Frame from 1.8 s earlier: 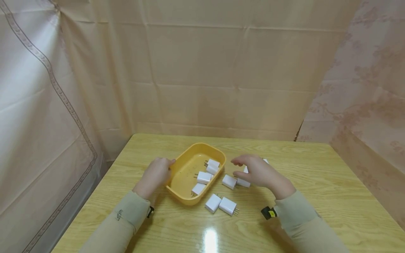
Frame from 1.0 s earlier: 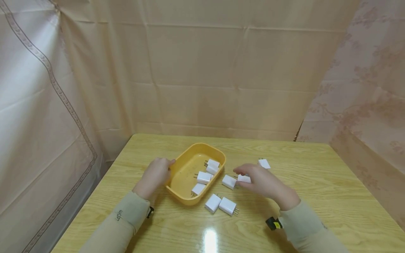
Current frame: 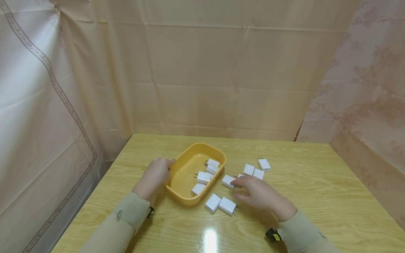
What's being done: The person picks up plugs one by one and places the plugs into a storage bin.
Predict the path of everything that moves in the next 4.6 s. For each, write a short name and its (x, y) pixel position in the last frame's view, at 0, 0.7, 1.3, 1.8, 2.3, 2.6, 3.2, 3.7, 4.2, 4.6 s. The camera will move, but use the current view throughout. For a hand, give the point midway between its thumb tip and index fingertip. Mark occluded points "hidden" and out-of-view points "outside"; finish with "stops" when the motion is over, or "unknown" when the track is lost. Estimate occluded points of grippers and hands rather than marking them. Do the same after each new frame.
white plug charger: (227, 206) (227, 206) (227, 206) (227, 205) (228, 205) (229, 205) (231, 198) (239, 181) (242, 171) (235, 164)
right hand: (233, 190) (229, 197) (227, 201) (226, 206) (227, 206) (228, 206) (230, 199) (239, 182) (241, 172) (234, 166)

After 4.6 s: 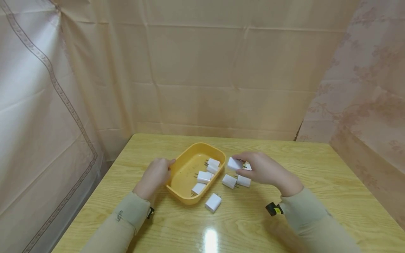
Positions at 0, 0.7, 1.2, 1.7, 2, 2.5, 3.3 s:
white plug charger: (235, 164) (213, 163) (205, 167) (202, 171) stops
right hand: (234, 166) (213, 164) (205, 168) (202, 168) (203, 167) (206, 165) (213, 170)

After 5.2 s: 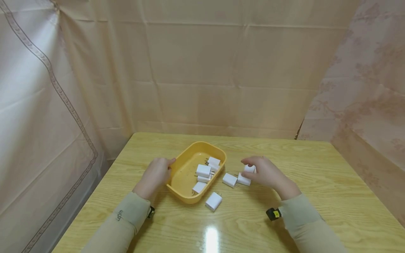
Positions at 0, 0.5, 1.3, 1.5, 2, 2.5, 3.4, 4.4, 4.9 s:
white plug charger: (244, 179) (244, 179) (244, 178) (243, 179) (243, 179) (243, 180) (248, 167) (244, 158) (232, 159)
right hand: (242, 168) (245, 174) (244, 179) (244, 180) (243, 181) (244, 180) (248, 168) (244, 160) (231, 160)

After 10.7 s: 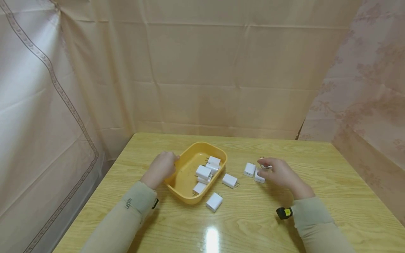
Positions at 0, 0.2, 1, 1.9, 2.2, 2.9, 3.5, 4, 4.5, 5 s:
white plug charger: (259, 176) (259, 176) (260, 173) (260, 173) (260, 173) (258, 167) (255, 157) (251, 151) (244, 151) (233, 153)
right hand: (258, 166) (258, 167) (257, 175) (257, 174) (258, 174) (256, 166) (253, 158) (249, 152) (242, 152) (231, 154)

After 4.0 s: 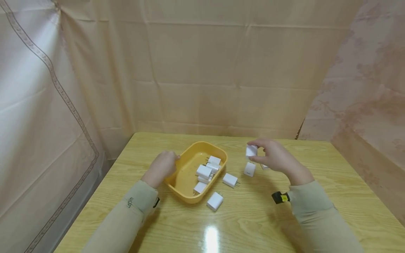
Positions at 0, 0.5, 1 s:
white plug charger: (251, 151) (245, 151) (234, 153)
right hand: (249, 151) (243, 152) (232, 154)

